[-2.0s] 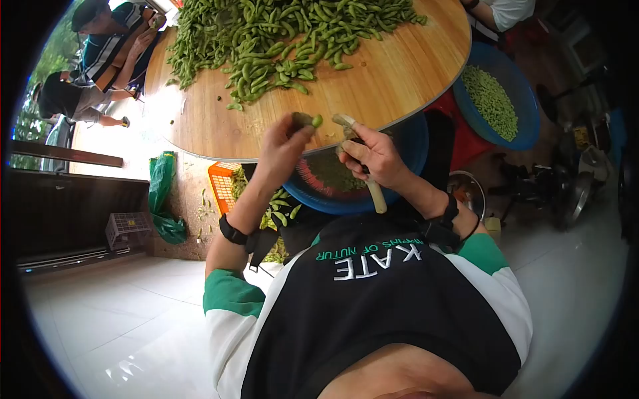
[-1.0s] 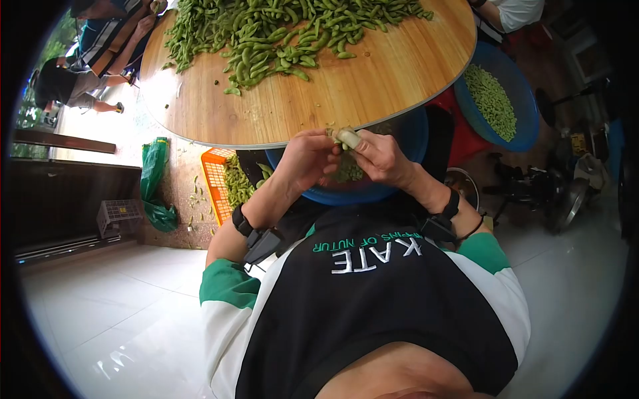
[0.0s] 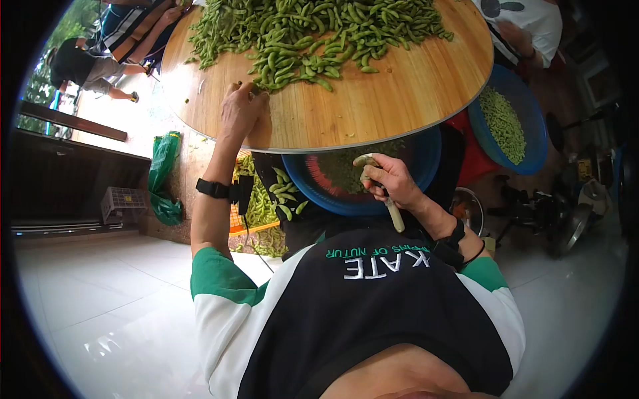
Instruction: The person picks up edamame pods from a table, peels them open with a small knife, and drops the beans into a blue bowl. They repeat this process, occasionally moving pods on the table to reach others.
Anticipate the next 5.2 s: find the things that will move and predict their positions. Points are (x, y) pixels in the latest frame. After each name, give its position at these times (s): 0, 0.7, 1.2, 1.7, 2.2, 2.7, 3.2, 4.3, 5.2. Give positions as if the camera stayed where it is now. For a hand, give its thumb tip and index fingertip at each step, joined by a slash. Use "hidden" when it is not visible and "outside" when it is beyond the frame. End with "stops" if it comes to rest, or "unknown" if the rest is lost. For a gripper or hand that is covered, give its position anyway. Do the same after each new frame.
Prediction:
small knife with cream handle: (389, 205) (389, 205) (387, 209) (388, 196) (391, 197) (401, 197) (406, 207) hidden (400, 200)
green edamame pod: hidden hidden (261, 90) (329, 109) (360, 133) (368, 141) (373, 145) (377, 151) hidden
left hand: (261, 95)/(255, 91) (237, 104)/(241, 94) (265, 96)/(263, 88) (321, 117)/(317, 113) (356, 139)/(355, 132) (356, 141)/(360, 138) (363, 156)/(357, 150) (369, 150)/(374, 149) (289, 96)/(283, 91)
right hand: (367, 168)/(357, 167) (367, 171)/(357, 167) (360, 177)/(350, 172) (366, 154)/(353, 140) (373, 151)/(357, 132) (384, 155)/(368, 146) (390, 156)/(376, 148) (390, 167)/(379, 147) (374, 165)/(362, 145)

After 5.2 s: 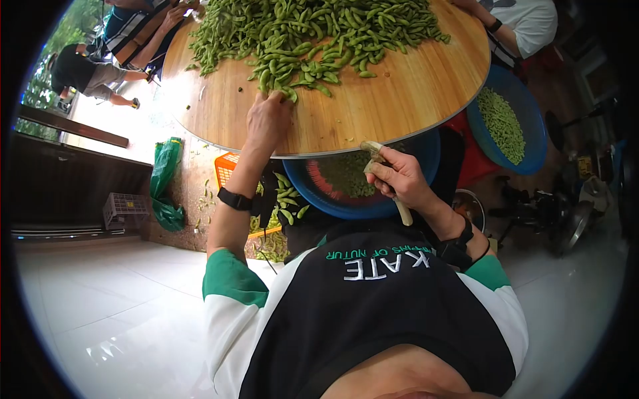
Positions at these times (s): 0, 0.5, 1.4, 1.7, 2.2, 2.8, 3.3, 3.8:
small knife with cream handle: (399, 202) (386, 200) (400, 206) (401, 211) (402, 206) hidden hidden (418, 207)
green edamame pod: (284, 97) (339, 139) (364, 151) (365, 150) (372, 153) (371, 160) (376, 166) (375, 182)
left hand: (288, 102)/(282, 97) (335, 143)/(337, 139) (360, 155)/(357, 149) (352, 156)/(355, 152) (360, 148)/(365, 150) (365, 165)/(373, 160) (364, 169)/(373, 157) (356, 176)/(364, 153)
right hand: (373, 168)/(361, 149) (364, 157)/(352, 136) (379, 161)/(364, 150) (381, 158)/(366, 146) (386, 161)/(371, 143) (374, 173)/(379, 161) (387, 165)/(391, 156) (382, 181)/(382, 179)

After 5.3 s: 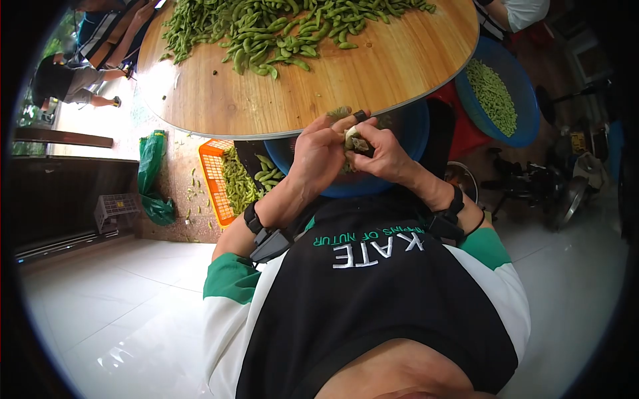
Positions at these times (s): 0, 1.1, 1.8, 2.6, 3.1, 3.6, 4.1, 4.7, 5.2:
small knife with cream handle: hidden (398, 172) (371, 188) (389, 157) (391, 158) (388, 171) (401, 161) (388, 160) (393, 159)
green edamame pod: hidden hidden (268, 58) (351, 89) (348, 102) (351, 99) (355, 104) (366, 103) (369, 106)
left hand: (342, 135)/(353, 111) (243, 149)/(242, 144) (279, 67)/(278, 55) (341, 94)/(343, 97) (336, 101)/(345, 102) (343, 108)/(342, 104) (345, 100)/(350, 103) (356, 106)/(356, 102) (351, 113)/(353, 119)
right hand: (350, 157)/(351, 144) (368, 139)/(365, 139) (357, 141)/(342, 144) (369, 103)/(349, 97) (365, 111)/(349, 105) (372, 107)/(355, 105) (379, 111)/(358, 104) (367, 111)/(362, 112) (370, 110)/(366, 113)

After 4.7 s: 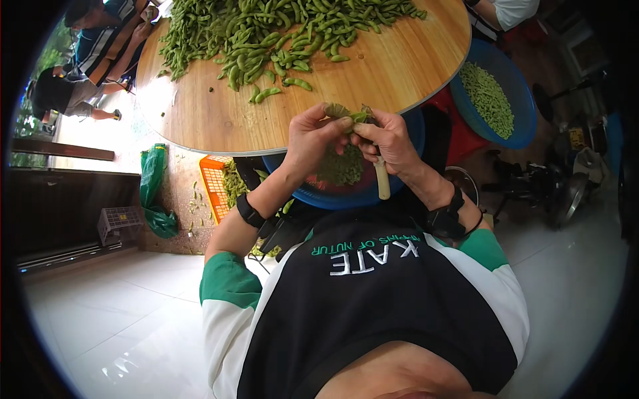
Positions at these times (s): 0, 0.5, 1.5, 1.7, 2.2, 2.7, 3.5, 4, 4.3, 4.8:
small knife with cream handle: (381, 173) (386, 172) (388, 176) (386, 175) (378, 173) (381, 176) (370, 181) (369, 184) (372, 184) hidden
green edamame pod: (357, 118) (361, 120) (363, 128) (358, 125) (354, 135) hidden hidden hidden hidden hidden
green edamame pod: (268, 93) (268, 93) (268, 93) (268, 93) (268, 93) (268, 93) (315, 119) (330, 125) (332, 127) (340, 138)
left hand: (348, 121)/(348, 117) (343, 128)/(346, 134) (352, 136)/(350, 142) (347, 132)/(348, 137) (339, 151)/(337, 145) (251, 113)/(251, 106) (314, 127)/(313, 122) (325, 130)/(325, 130) (328, 132)/(329, 130) (330, 134)/(333, 133)
right hand: (359, 126)/(354, 126) (362, 124)/(358, 127) (364, 135)/(362, 138) (360, 129)/(359, 133) (353, 137)/(351, 135) (345, 143)/(340, 141) (344, 134)/(330, 127) (345, 138)/(329, 134) (345, 145)/(330, 133) (350, 147)/(341, 128)

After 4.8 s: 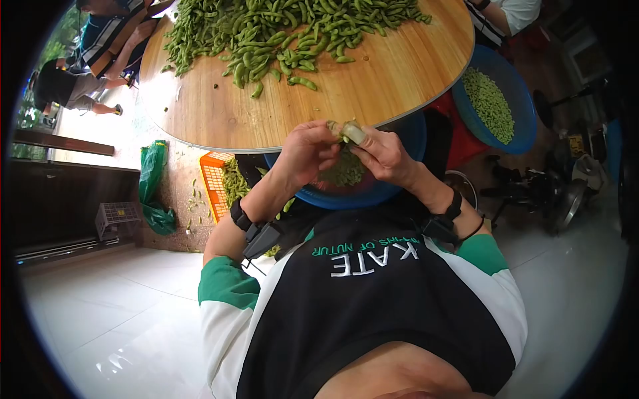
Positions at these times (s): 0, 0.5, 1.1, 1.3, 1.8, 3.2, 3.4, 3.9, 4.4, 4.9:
small knife with cream handle: hidden hidden (391, 185) (384, 179) (374, 177) (362, 148) (375, 159) (404, 184) (390, 178) (384, 177)
green edamame pod: (258, 90) (258, 90) (254, 87) (265, 89) (331, 114) (340, 136) (348, 132) hidden hidden hidden
green edamame pod: (304, 82) (304, 82) (304, 82) (304, 82) (304, 82) (304, 82) (304, 82) (304, 82) (318, 79) (351, 110)
left hand: (335, 133)/(338, 132) (341, 147)/(339, 152) (253, 93)/(249, 86) (266, 94)/(264, 89) (328, 121)/(326, 121) (328, 129)/(329, 134) (341, 129)/(339, 135) (253, 150)/(247, 147) (314, 83)/(304, 79) (344, 121)/(342, 120)
right hand: (354, 147)/(346, 128) (358, 153)/(351, 137) (343, 149)/(339, 140) (356, 141)/(343, 132) (350, 132)/(334, 118) (349, 146)/(338, 127) (352, 145)/(348, 123) (362, 146)/(358, 138) (370, 130)/(356, 120) (367, 125)/(345, 112)

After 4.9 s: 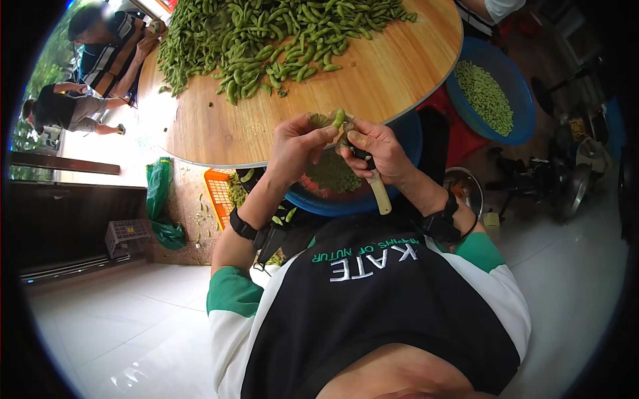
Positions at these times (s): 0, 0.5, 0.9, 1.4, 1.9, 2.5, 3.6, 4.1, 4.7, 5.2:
small knife with cream handle: (375, 183) (369, 185) (375, 190) (370, 193) (385, 186) hidden (393, 190) (370, 179) (369, 185) (371, 191)
green edamame pod: (338, 119) (335, 124) (338, 130) (337, 125) (342, 132) (345, 144) hidden hidden hidden hidden
green edamame pod: hidden hidden hidden hidden hidden hidden (239, 91) (330, 114) (333, 121) (333, 120)
left hand: (332, 131)/(331, 129) (330, 134)/(326, 128) (325, 137)/(328, 135) (327, 133)/(328, 136) (332, 141)/(333, 145) (333, 145)/(332, 141) (239, 90)/(235, 90) (320, 125)/(320, 127) (320, 130)/(321, 128) (327, 136)/(321, 134)
right hand: (354, 132)/(333, 121) (348, 135)/(330, 127) (355, 136)/(335, 133) (351, 135)/(336, 132) (345, 138)/(346, 119) (352, 150)/(350, 137) (342, 160)/(342, 150) (345, 129)/(329, 127) (348, 132)/(328, 124) (348, 130)/(329, 119)

